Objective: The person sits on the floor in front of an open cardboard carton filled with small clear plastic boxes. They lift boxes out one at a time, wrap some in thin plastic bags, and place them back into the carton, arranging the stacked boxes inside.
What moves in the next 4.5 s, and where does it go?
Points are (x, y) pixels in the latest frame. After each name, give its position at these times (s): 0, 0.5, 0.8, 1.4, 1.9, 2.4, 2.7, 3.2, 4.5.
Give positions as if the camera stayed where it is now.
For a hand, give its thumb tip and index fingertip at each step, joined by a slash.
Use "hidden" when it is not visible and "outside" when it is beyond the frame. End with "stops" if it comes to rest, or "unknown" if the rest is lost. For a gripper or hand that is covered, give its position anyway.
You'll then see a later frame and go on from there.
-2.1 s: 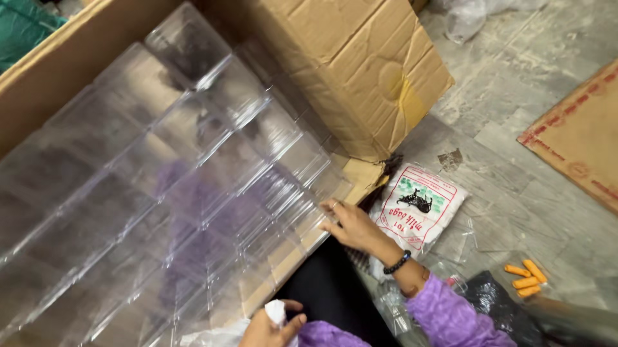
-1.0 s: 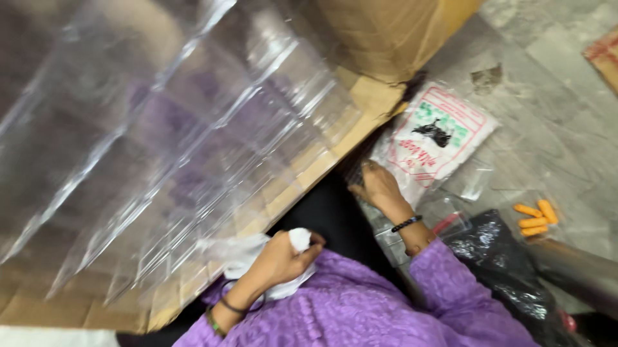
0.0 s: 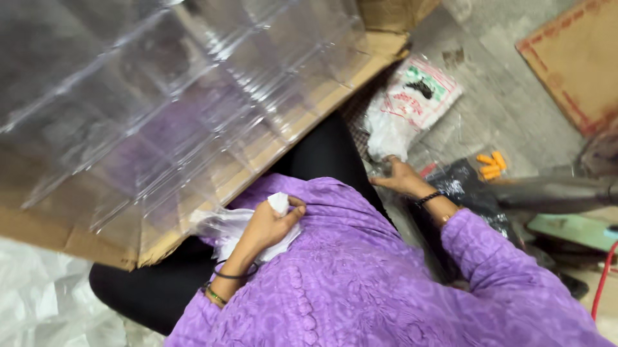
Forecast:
bunch of thin white plastic bags: (246, 227) (245, 232) (221, 233) (201, 267) (185, 285) (144, 301) (166, 285) (171, 295) (187, 247)
small clear plastic box: hidden hidden (211, 192) (208, 226) (196, 238) (185, 257) (193, 240) (196, 239) (180, 138)
left hand: (302, 209)/(301, 207) (297, 210)/(290, 196) (243, 206)/(208, 163) (161, 257)/(190, 203) (179, 282)/(177, 206) (208, 298)/(172, 218) (223, 266)/(187, 203) (144, 280)/(188, 221) (173, 208)/(185, 199)
right hand: (370, 181)/(385, 156) (372, 166)/(385, 129) (243, 234)/(224, 179) (232, 226)/(204, 207) (220, 268)/(188, 210) (225, 288)/(183, 232) (209, 286)/(181, 221) (216, 228)/(196, 189) (202, 131)/(185, 101)

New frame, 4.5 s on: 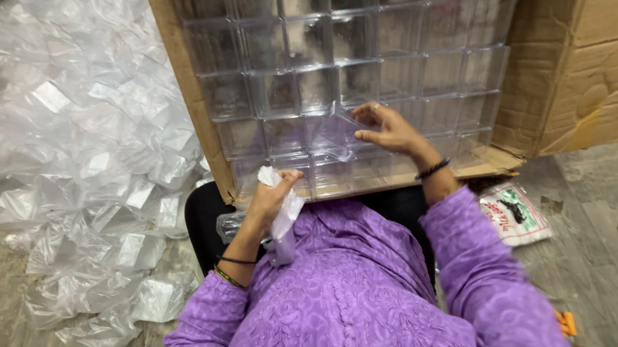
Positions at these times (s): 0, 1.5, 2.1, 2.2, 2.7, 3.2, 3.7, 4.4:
bunch of thin white plastic bags: (280, 210) (322, 203) (337, 209) (333, 211) (394, 137) (403, 113) (299, 200) (315, 216)
small clear plastic box: hidden (467, 97) (469, 101) (478, 103) (479, 103) (525, 109) (408, 127) hidden
left hand: (294, 175)/(301, 176) (340, 206)/(327, 211) (368, 214)/(350, 216) (364, 214)/(345, 217) (450, 153)/(463, 133) (466, 122)/(483, 95) (359, 215)/(353, 213) (339, 232)/(344, 227)
right hand: (354, 135)/(353, 113) (461, 106)/(480, 96) (459, 109)/(478, 103) (468, 110)/(487, 102) (465, 110)/(491, 103) (522, 120)/(544, 112) (424, 135)/(436, 102) (491, 106)/(503, 100)

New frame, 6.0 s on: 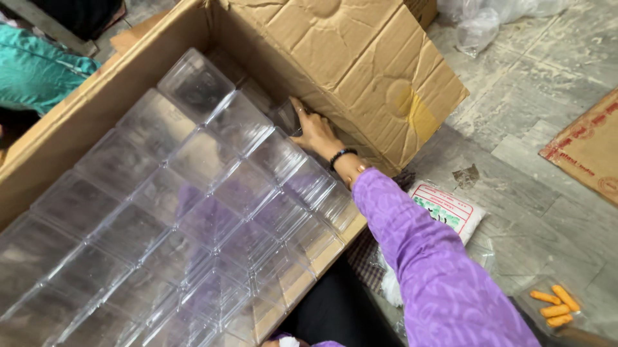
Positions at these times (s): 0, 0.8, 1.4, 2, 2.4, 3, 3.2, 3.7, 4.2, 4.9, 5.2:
bunch of thin white plastic bags: hidden outside outside outside outside (166, 340) (154, 332) (161, 337) (178, 331) (195, 336) (217, 336)
small clear plastic box: (288, 118) (311, 122) (355, 217) (298, 329) stops
right hand: (291, 139)/(296, 95) (314, 140)/(317, 100) (375, 260)/(390, 202) (351, 203)/(357, 186) (328, 301)/(325, 281) (339, 182)/(339, 176) (318, 301)/(315, 293) (272, 128)/(266, 125) (275, 134)/(266, 122) (340, 172)/(336, 154) (336, 177)/(318, 167)

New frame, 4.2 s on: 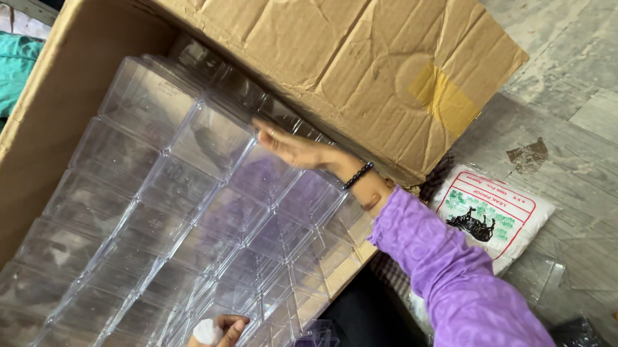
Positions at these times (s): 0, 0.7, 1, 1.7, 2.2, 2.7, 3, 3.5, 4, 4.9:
bunch of thin white plastic bags: (207, 333) (221, 339) (239, 344) outside outside outside outside outside outside outside
small clear plastic box: hidden hidden hidden hidden (375, 140) (404, 156) (312, 225) hidden hidden hidden
left hand: (242, 322)/(242, 321) (255, 331)/(255, 323) (265, 334)/(268, 326) outside/(267, 343) outside outside outside outside/(245, 342) (257, 334)/(260, 320) (255, 336)/(251, 325)
right hand: (264, 138)/(258, 117) (351, 171)/(346, 147) (350, 171)/(329, 160) (365, 156)/(358, 136) (366, 155)/(363, 128) (381, 151)/(398, 113) (325, 226)/(323, 185) (350, 145)/(357, 131) (340, 127)/(348, 141) (340, 127)/(347, 136)

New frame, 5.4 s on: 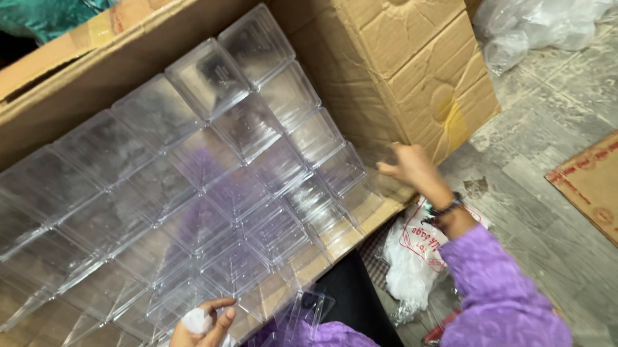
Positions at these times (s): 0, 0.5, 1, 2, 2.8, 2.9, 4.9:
bunch of thin white plastic bags: (198, 323) (202, 317) (191, 312) (197, 306) (219, 321) (202, 319) hidden
small clear plastic box: (379, 162) (304, 191) hidden hidden hidden hidden hidden
small clear plastic box: hidden hidden hidden (328, 129) (265, 180) (239, 203) (239, 203)
left hand: (233, 314)/(231, 304) (236, 312)/(235, 301) (232, 298)/(227, 290) (237, 292)/(232, 285) (250, 309)/(250, 300) (240, 312)/(237, 300) unknown
right hand: (379, 165)/(391, 147) (333, 190)/(330, 174) (347, 154)/(351, 151) (335, 120)/(336, 138) (300, 176)/(296, 152) (331, 142)/(335, 124) (306, 109)/(295, 99)

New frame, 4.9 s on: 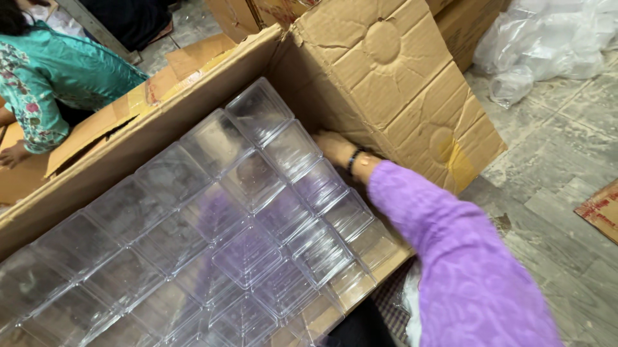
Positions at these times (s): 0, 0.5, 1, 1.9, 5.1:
small clear plastic box: hidden (339, 157) (296, 175) (312, 203) (312, 203)
right hand: (314, 155)/(304, 147) (344, 171)/(339, 154) (324, 188)/(331, 175) (317, 169)/(324, 170) (332, 168)/(339, 172)

